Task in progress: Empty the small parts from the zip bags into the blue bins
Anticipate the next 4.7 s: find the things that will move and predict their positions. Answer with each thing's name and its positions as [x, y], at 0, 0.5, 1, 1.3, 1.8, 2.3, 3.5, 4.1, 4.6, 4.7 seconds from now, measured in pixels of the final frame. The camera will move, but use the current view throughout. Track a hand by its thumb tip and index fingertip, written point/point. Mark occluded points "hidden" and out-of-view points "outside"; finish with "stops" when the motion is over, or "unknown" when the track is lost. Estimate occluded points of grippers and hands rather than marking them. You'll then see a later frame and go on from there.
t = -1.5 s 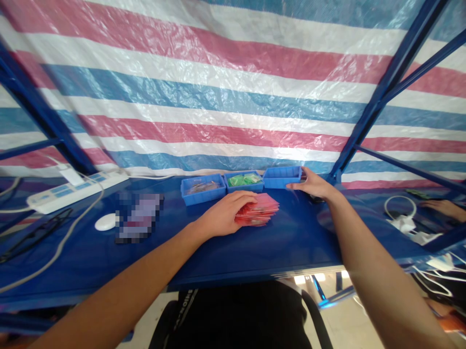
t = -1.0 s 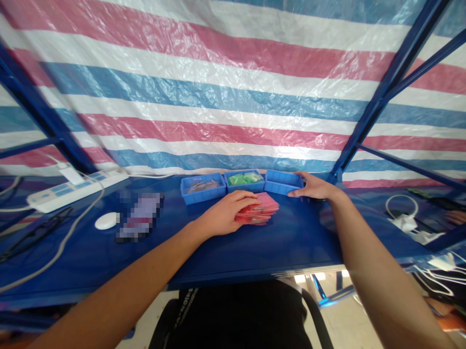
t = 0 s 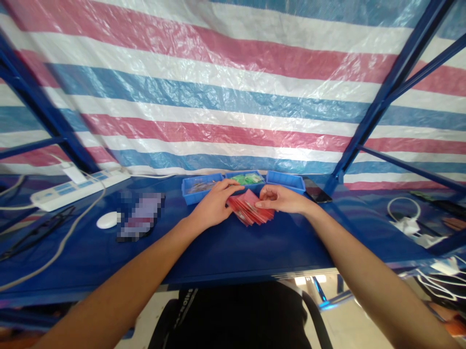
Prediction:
stack of red zip bags: [250, 208] [240, 215] [241, 217] [251, 218] [260, 221] [257, 221] [251, 226] [253, 222] stops
left hand: [234, 203]/[248, 191] [219, 190]/[232, 190] [235, 219]/[220, 213] [249, 222]/[240, 223] [255, 219]/[262, 217] [255, 232]/[259, 210] [250, 229]/[251, 210] [249, 218]/[251, 208] [235, 193]/[238, 185] [233, 191]/[236, 180]
right hand: [258, 205]/[262, 202] [245, 202]/[251, 205] [251, 194]/[255, 203] [259, 187]/[265, 195] [251, 200]/[247, 202] [255, 199]/[249, 201] [249, 202]/[244, 205] [259, 189]/[257, 185] [261, 185]/[254, 184] [262, 183]/[255, 182]

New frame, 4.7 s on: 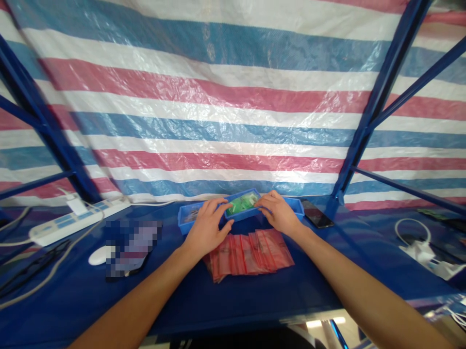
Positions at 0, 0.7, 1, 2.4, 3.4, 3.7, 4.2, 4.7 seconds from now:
blue plastic bin: [242, 207] [240, 210] [241, 207] [259, 228] [282, 205] [265, 201] [242, 213] [240, 215]
bunch of green zip bags: [241, 204] [239, 206] [239, 203] [252, 244] [256, 247] [256, 248] [253, 250] [252, 251]
left hand: [232, 221]/[234, 208] [238, 224]/[230, 197] [238, 221]/[232, 194] [262, 264]/[260, 214] [260, 260]/[265, 231] [260, 260]/[265, 233] [258, 254]/[265, 234] [253, 240]/[259, 228]
right hand: [261, 209]/[254, 209] [263, 210]/[257, 210] [263, 205]/[265, 186] [256, 224]/[252, 198] [292, 185]/[297, 169] [277, 194]/[295, 172] [255, 213]/[262, 185] [263, 212]/[257, 205]

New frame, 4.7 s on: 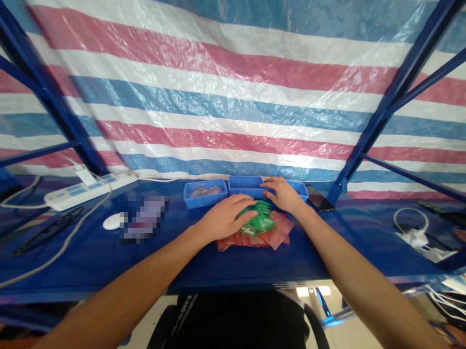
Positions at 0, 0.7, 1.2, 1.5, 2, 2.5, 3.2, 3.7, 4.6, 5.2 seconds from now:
blue plastic bin: [205, 194] [211, 191] [213, 186] [225, 177] [255, 184] [267, 188] [283, 177] [263, 180] [219, 186] [207, 195]
bunch of clear greyish zip bags: [205, 191] [213, 190] [214, 185] [224, 177] [251, 183] [256, 196] [257, 205] [261, 206] stops
left hand: [256, 214]/[261, 205] [222, 200]/[213, 179] [220, 199]/[210, 172] [233, 192]/[222, 167] [254, 210]/[249, 177] [259, 227]/[253, 183] [255, 214]/[254, 190] [258, 214]/[258, 193] [215, 195]/[214, 195] [233, 196]/[240, 187]
right hand: [265, 192]/[260, 185] [268, 191]/[262, 190] [264, 190]/[261, 184] [255, 195]/[256, 176] [272, 180]/[266, 174] [273, 175]/[267, 170] [291, 168]/[290, 155] [275, 179]/[283, 155] [272, 190]/[268, 185] [271, 190]/[266, 187]

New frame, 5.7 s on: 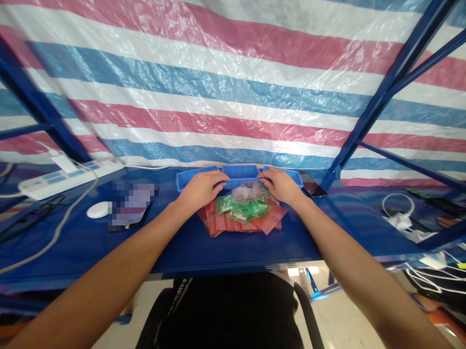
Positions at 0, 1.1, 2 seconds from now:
left hand: [223, 184]/[231, 181] [225, 184]/[231, 181] [232, 180]/[235, 177]
right hand: [263, 180]/[257, 178] [238, 208]/[232, 199] [230, 212]/[225, 216]

